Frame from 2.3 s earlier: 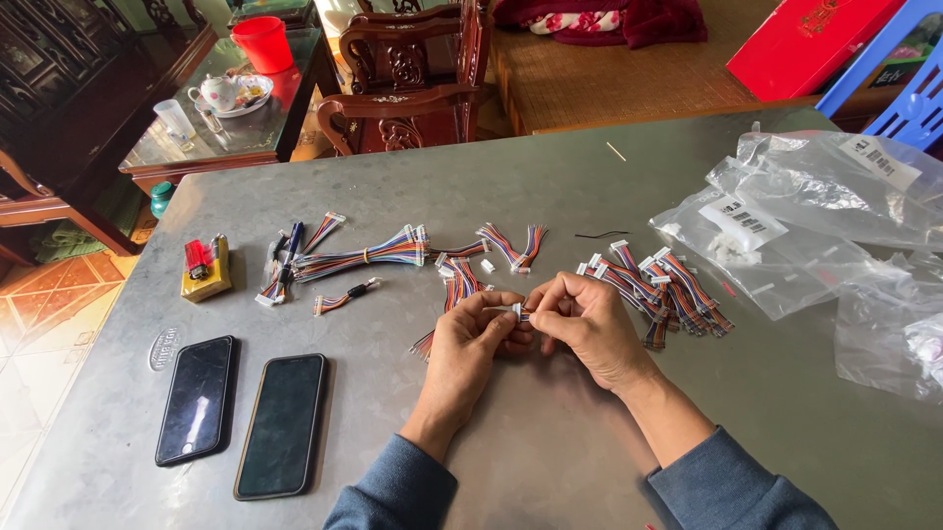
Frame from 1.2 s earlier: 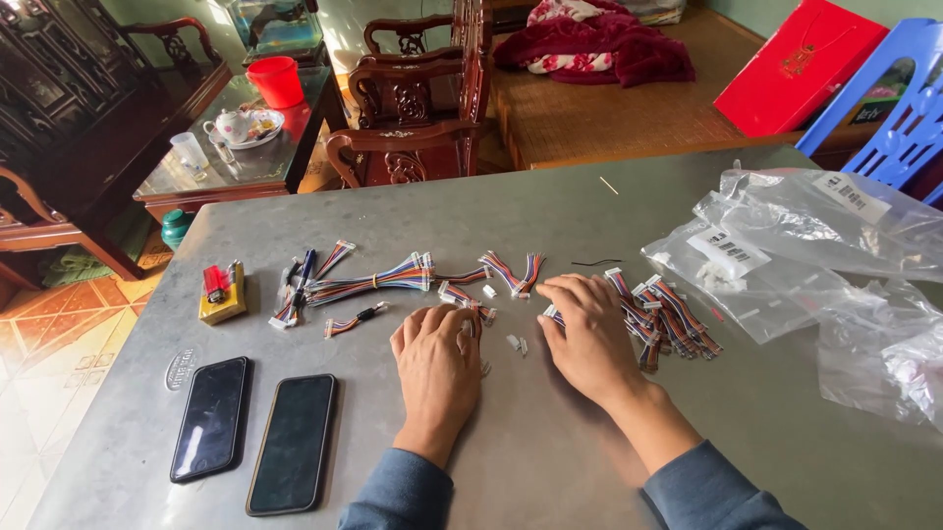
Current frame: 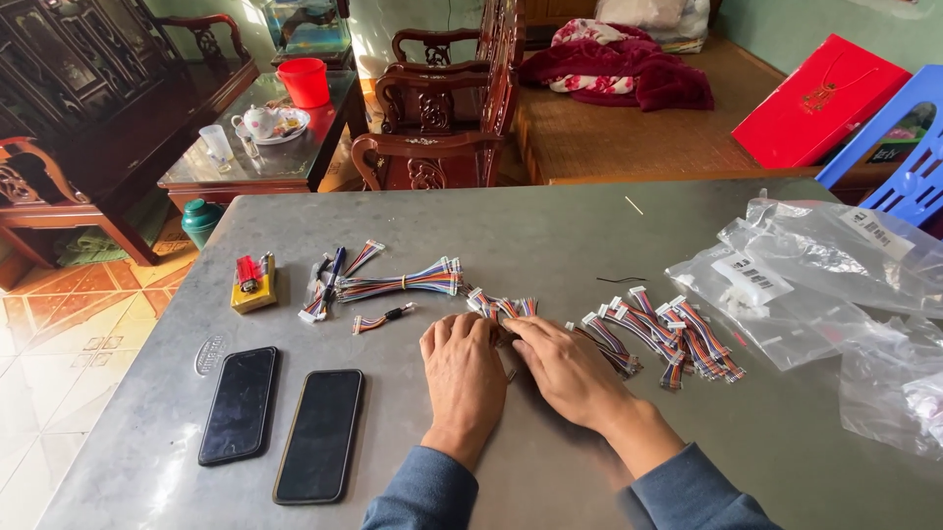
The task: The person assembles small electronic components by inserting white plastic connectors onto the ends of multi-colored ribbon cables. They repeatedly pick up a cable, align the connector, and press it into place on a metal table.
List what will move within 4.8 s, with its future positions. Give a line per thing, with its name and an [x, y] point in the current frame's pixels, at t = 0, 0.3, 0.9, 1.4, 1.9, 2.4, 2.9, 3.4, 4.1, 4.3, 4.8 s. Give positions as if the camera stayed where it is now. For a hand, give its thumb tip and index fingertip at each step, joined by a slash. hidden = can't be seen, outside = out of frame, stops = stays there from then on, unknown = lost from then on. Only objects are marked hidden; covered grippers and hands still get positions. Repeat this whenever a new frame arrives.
multicolored ribbon cable: [526, 308] [531, 328] [534, 345] [564, 352] [571, 332] [560, 334] [566, 329] [579, 324] [581, 327] [579, 327] [573, 322]
multicolored ribbon cable: [505, 308] [542, 336] stops
small white plastic connector: hidden hidden hidden hidden hidden hidden hidden hidden [501, 404] [506, 395] [518, 372]
left hand: [484, 348]/[495, 340] [489, 344]/[499, 329] [514, 362]/[520, 347] [480, 326]/[486, 311] [567, 370]/[547, 351] [539, 355]/[546, 362] [549, 357]/[556, 370] [521, 351]/[520, 358] [509, 358]/[492, 370] [522, 398]/[493, 393] [526, 392]/[525, 373]
right hand: [521, 343]/[504, 321] [579, 352]/[572, 338] [547, 351]/[541, 339] [551, 350]/[544, 343] [558, 331]/[565, 339] [551, 332]/[559, 352] [557, 326]/[565, 345] [564, 315]/[563, 321] [572, 320]/[572, 326] [569, 321]/[570, 324] [566, 327]/[564, 329]

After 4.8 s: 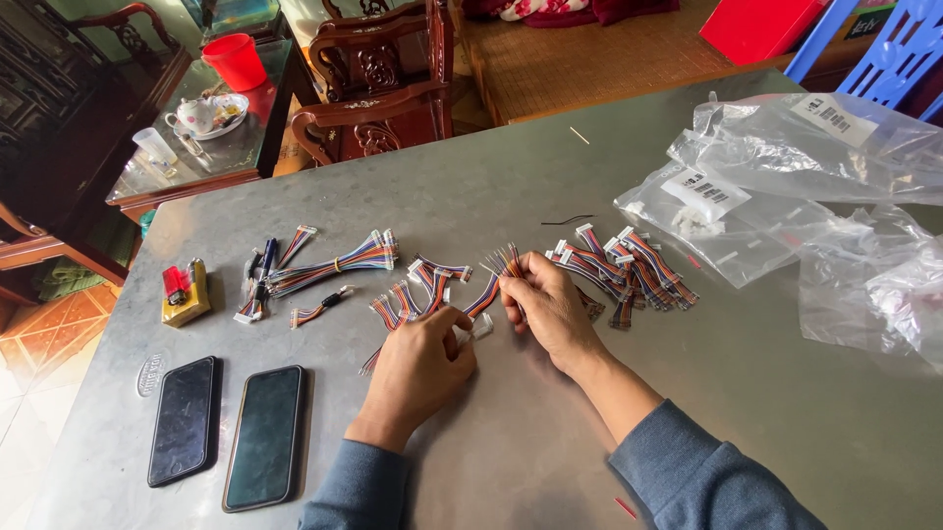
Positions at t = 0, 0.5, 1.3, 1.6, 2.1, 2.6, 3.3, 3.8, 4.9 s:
multicolored ribbon cable: [510, 274] [516, 270] [490, 287] stops
small white plastic connector: [460, 336] [442, 336] [458, 288] [463, 288] [463, 293] [470, 293] stops
left hand: [469, 355]/[468, 335] [465, 321]/[463, 309] [456, 292]/[461, 274] [460, 294]/[465, 275] [461, 298]/[469, 286] [466, 291]/[473, 286] [471, 306]/[476, 277] stops
right hand: [501, 281]/[501, 283] [496, 281]/[499, 282] [472, 299]/[479, 296] [474, 300]/[479, 296] [469, 305]/[475, 304] [476, 298]/[482, 297] [486, 304]/[495, 299] stops

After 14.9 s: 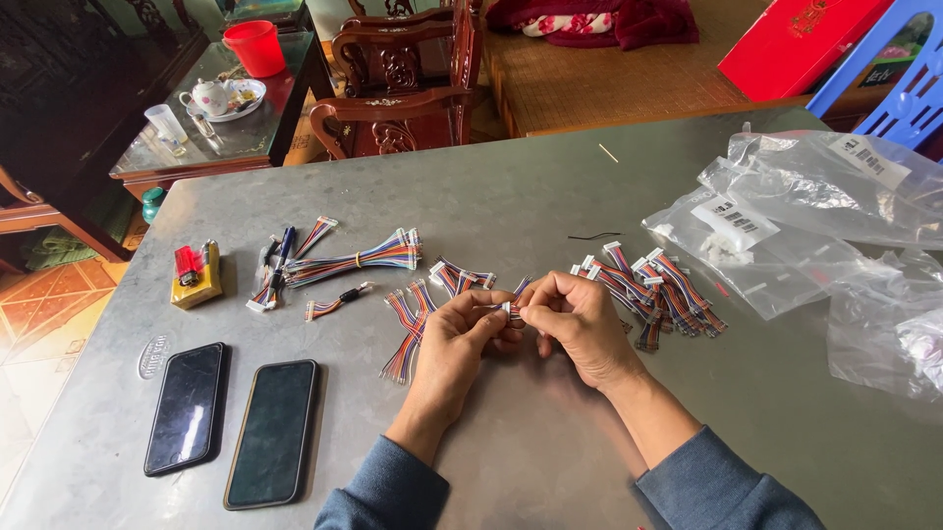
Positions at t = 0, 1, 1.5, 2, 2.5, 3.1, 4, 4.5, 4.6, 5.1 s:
multicolored ribbon cable: [522, 305] [569, 294] hidden hidden hidden hidden hidden hidden hidden hidden
multicolored ribbon cable: hidden [508, 302] [511, 301] [527, 283] [543, 289] [524, 278] [548, 283] [545, 278] [546, 278] [541, 286]
small white plastic connector: [507, 309] [548, 290] hidden hidden hidden hidden hidden hidden hidden hidden
small white plastic connector: hidden [506, 340] [506, 340] [506, 340] hidden hidden [503, 340] [509, 328] [509, 314] [489, 293]
left hand: [503, 315]/[512, 298] [451, 305]/[469, 286] [489, 325]/[501, 317] [494, 317]/[489, 283] [515, 323]/[509, 306] [506, 311]/[514, 325] [507, 347]/[501, 341] [504, 323]/[504, 310] [510, 319]/[510, 313] [491, 296]/[498, 293]
right hand: [522, 315]/[531, 319] [556, 293]/[556, 288] [525, 317]/[524, 315] [517, 293]/[520, 305] [515, 296]/[522, 299] [510, 301]/[521, 319] [539, 279]/[542, 287] [534, 291]/[536, 286] [531, 292]/[532, 287] [517, 297]/[521, 294]

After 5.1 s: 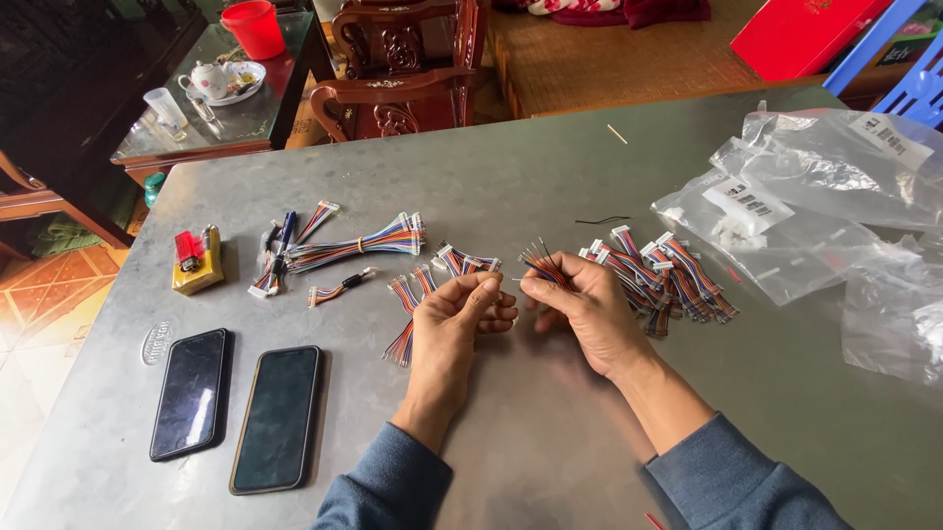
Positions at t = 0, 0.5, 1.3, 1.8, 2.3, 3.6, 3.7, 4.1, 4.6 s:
multicolored ribbon cable: [547, 271] [539, 278] [529, 284] stops
small white plastic connector: [494, 278] [493, 281] [497, 286] [512, 290] stops
left hand: [496, 281]/[502, 278] [490, 282]/[499, 266] [494, 286]/[503, 274] [507, 288]/[514, 284] [504, 302]/[512, 270] [508, 290]/[513, 284] stops
right hand: [522, 282]/[527, 279] [511, 290]/[518, 292] [511, 299]/[516, 297] [517, 291]/[523, 289] [525, 297]/[529, 292] [518, 301]/[524, 289] [520, 299]/[526, 289] [523, 304]/[531, 296] [517, 303]/[528, 298]

